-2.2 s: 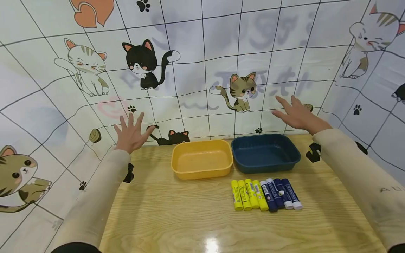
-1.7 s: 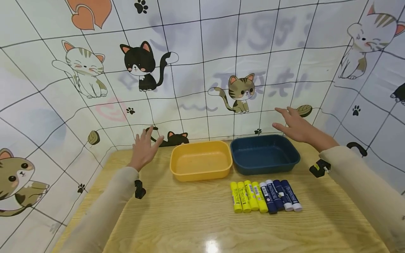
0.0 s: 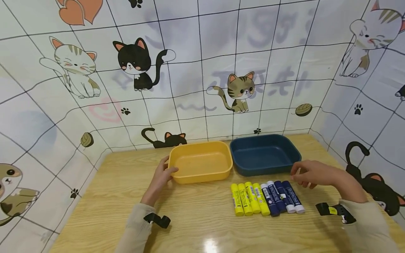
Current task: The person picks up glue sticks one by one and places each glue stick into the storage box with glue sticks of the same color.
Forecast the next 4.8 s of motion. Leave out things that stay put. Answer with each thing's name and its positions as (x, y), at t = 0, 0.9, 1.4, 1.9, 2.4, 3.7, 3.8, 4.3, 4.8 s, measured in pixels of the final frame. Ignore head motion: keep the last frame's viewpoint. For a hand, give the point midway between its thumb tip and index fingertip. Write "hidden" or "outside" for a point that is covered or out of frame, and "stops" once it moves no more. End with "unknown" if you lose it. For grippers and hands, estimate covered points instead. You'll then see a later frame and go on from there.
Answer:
dark blue glue stick: (293, 197) (294, 198) (296, 196) (298, 192) (300, 183) (292, 159) (291, 159) (288, 156) (285, 147)
right hand: (293, 178) (291, 188) (291, 188) (292, 186) (294, 179) (290, 155) (289, 154) (286, 150) (283, 140)

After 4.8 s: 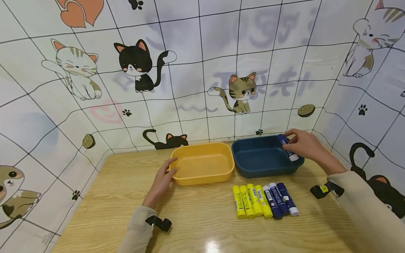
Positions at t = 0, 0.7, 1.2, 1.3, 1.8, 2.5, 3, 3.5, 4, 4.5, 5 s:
dark blue glue stick: (288, 148) (287, 152) (289, 158) (291, 160) (290, 162) hidden hidden (287, 157) stops
dark blue glue stick with colorful label: (288, 199) (288, 199) (288, 199) (288, 199) (288, 199) (288, 199) (288, 199) (288, 199) (288, 199) (288, 199) (297, 205)
right hand: (286, 141) (282, 144) (283, 148) (284, 149) (283, 152) (287, 152) (274, 160) (270, 185) (272, 193) (277, 195) (279, 191)

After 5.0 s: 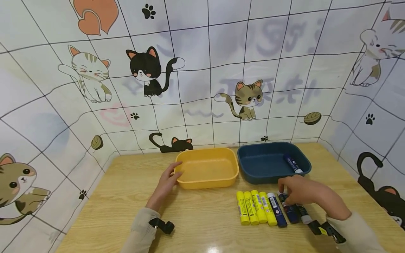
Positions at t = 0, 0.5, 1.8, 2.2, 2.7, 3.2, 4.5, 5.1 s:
dark blue glue stick with colorful label: (303, 213) (309, 213) hidden hidden (346, 203) (346, 203) hidden hidden
dark blue glue stick: (289, 209) (290, 208) (286, 209) (286, 209) (285, 209) (284, 206) (296, 193) (296, 174)
right hand: (284, 199) (289, 202) (293, 198) (278, 199) (280, 200) (277, 199) (287, 189) (291, 166)

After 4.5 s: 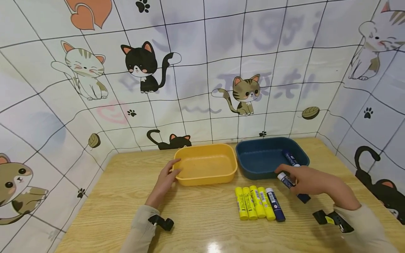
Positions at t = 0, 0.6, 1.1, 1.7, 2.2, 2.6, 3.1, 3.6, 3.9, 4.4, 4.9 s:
dark blue glue stick: (294, 188) (294, 169) (291, 166) (284, 164) (281, 159) (279, 150) (281, 144) (280, 147) (278, 150) (278, 155) (280, 158)
right hand: (285, 184) (289, 161) (288, 161) (282, 160) (279, 155) (277, 145) (280, 139) (278, 142) (276, 145) (276, 151) (279, 153)

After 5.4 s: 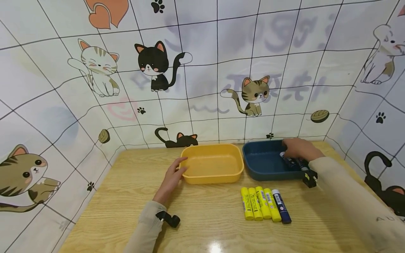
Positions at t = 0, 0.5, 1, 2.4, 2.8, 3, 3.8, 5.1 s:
right hand: (287, 151) (281, 153) (277, 168) (275, 182) (276, 182) (276, 182) (276, 182) (278, 187)

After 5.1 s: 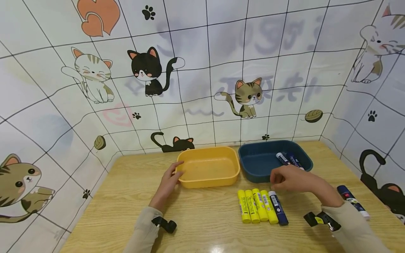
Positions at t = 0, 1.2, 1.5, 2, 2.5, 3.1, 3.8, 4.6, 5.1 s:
dark blue glue stick with barcode: (278, 208) (283, 206) (284, 205) (285, 202) (283, 198) (281, 184) (277, 165) (273, 158) (273, 158)
right hand: (274, 188) (276, 201) (278, 202) (278, 201) (277, 195) (273, 180) (273, 162) (269, 155) (272, 159)

